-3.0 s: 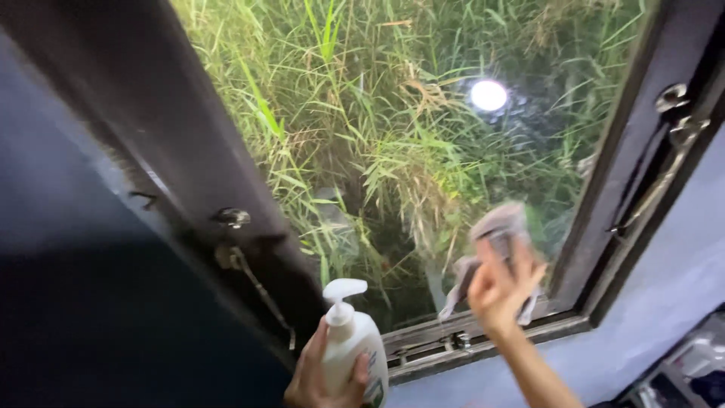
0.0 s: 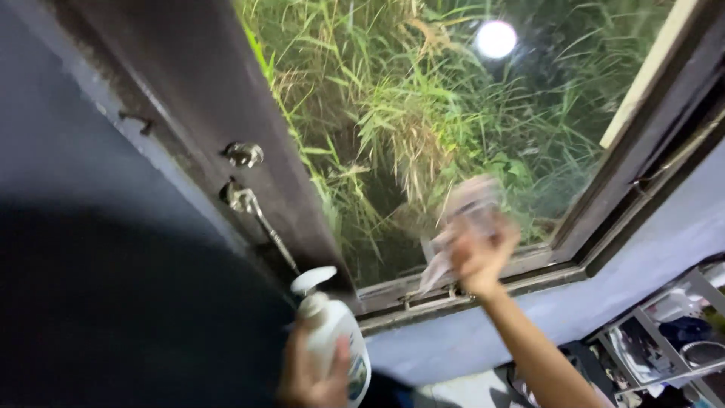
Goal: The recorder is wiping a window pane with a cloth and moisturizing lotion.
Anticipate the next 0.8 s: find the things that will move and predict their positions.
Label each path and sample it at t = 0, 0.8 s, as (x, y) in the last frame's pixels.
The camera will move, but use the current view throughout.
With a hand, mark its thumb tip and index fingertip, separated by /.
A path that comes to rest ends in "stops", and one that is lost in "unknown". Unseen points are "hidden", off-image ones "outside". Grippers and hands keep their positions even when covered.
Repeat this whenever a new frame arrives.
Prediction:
white lotion pump bottle: (335, 346) (381, 307)
gray cloth: (464, 224) (520, 219)
left hand: (350, 336)/(318, 314) (398, 308)/(367, 293)
right hand: (473, 249)/(478, 221) (521, 224)/(552, 204)

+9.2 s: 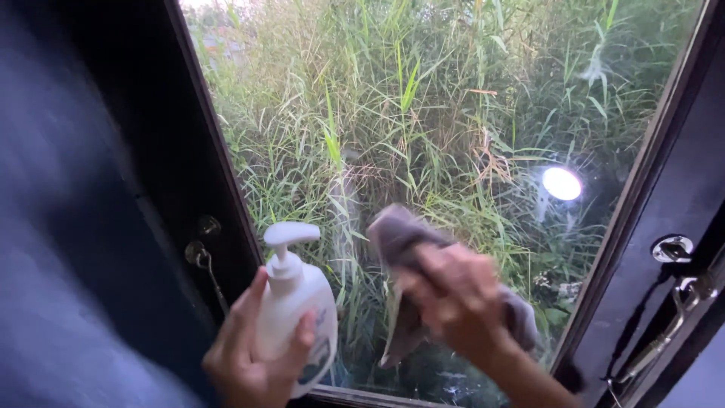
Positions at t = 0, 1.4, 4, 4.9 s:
white lotion pump bottle: (294, 317) (287, 236) hidden hidden
gray cloth: (428, 272) (470, 219) (481, 245) (493, 299)
left hand: (306, 307)/(255, 266) (303, 244)/(278, 196) unknown
right hand: (423, 274)/(417, 258) (471, 233)/(458, 210) (441, 265)/(447, 239) (475, 312)/(472, 296)

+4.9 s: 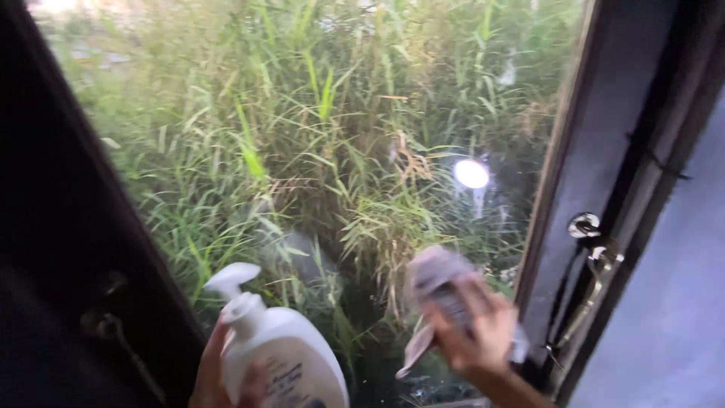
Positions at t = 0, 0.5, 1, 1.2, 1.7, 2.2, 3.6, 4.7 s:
white lotion pump bottle: hidden (352, 260) (354, 263) (349, 267) outside outside (267, 398) (269, 393)
gray cloth: (447, 300) (467, 315) (467, 297) (476, 287) (505, 165) (432, 173) (352, 277) (343, 143)
right hand: (433, 316)/(428, 303) (453, 332)/(446, 312) (459, 314)/(452, 294) (459, 310)/(457, 291) (483, 197)/(479, 166) (424, 196)/(411, 175) (332, 280)/(321, 253) (307, 176)/(325, 154)

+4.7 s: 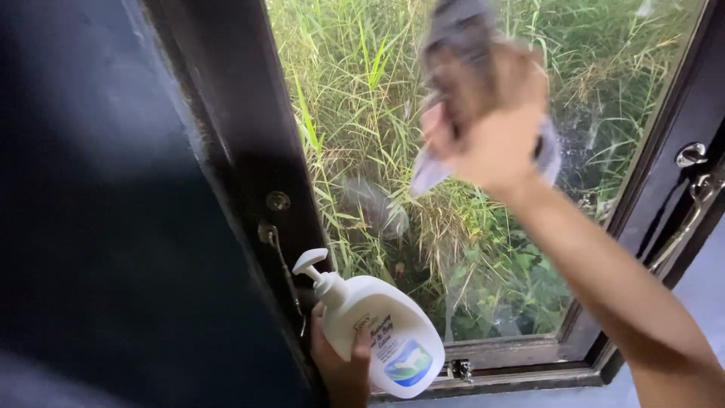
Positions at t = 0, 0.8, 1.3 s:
white lotion pump bottle: (377, 331) (451, 277) (442, 244)
gray cloth: (470, 96) (535, 251) (535, 254)
left hand: (365, 329)/(336, 297) (470, 257)/(431, 222) (461, 245)/(416, 205)
right hand: (431, 129)/(450, 108) (515, 269)/(516, 250) (516, 265)/(515, 240)

